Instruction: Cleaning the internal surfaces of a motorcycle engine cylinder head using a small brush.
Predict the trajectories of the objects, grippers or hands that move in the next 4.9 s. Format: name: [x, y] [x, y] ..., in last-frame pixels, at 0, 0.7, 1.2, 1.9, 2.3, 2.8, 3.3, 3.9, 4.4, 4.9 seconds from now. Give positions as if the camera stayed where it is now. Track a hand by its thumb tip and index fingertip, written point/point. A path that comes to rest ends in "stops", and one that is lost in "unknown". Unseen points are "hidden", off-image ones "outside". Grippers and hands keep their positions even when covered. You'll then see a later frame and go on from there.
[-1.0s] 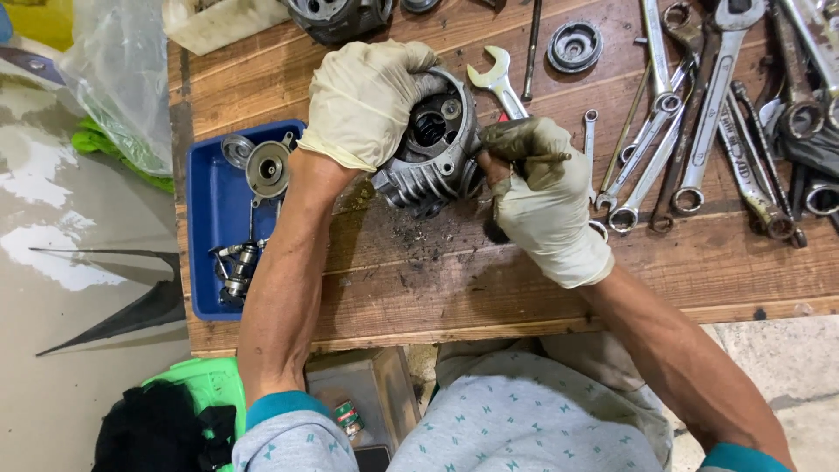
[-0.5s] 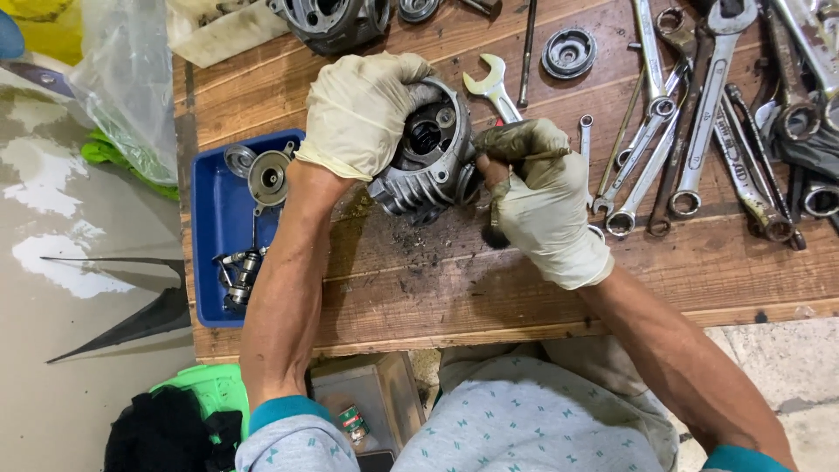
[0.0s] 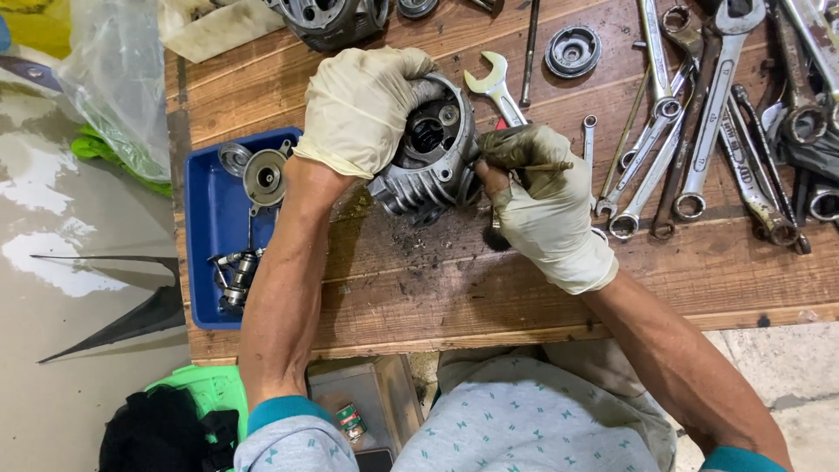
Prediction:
thin metal pick: [530, 167] [519, 173] [527, 174] [537, 175] [519, 190] [496, 208] [534, 139] hidden hidden [571, 139]
left hand: [448, 86]/[425, 83] [448, 89]/[432, 83] [447, 82]/[432, 80] [446, 77]/[434, 78] [447, 76]/[436, 76] [448, 77]/[438, 67] [448, 81]/[437, 81] [449, 74]/[438, 74] stops
right hand: [482, 161]/[494, 156] [484, 160]/[489, 164] [492, 188]/[477, 185] [501, 169]/[507, 156] [516, 191]/[485, 175] [506, 178]/[485, 173] [504, 149]/[495, 141] [508, 171]/[497, 165] [551, 204]/[548, 151] [518, 208]/[527, 197]

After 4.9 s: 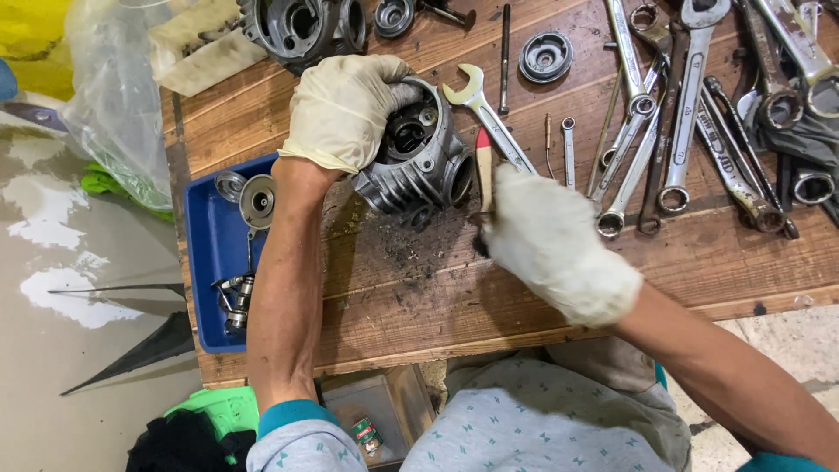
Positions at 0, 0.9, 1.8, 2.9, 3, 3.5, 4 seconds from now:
finned metal cylinder head: [412, 152] [407, 155] [410, 172] [409, 181] [410, 181] [410, 177] [408, 173]
small wooden brush with red tip: [485, 187] [515, 173] [549, 119] [528, 114] [542, 104] [512, 116] [523, 240]
left hand: [422, 93]/[412, 92] [421, 92]/[410, 86] [410, 115]/[405, 105] [411, 123]/[409, 109] [410, 123]/[409, 111] [407, 121]/[411, 109] [411, 113]/[407, 101]
right hand: [503, 216]/[511, 204] [480, 167]/[497, 146] [504, 135]/[516, 116] [500, 134]/[498, 115] [505, 131]/[505, 108] [484, 150]/[483, 148] [487, 213]/[477, 196]

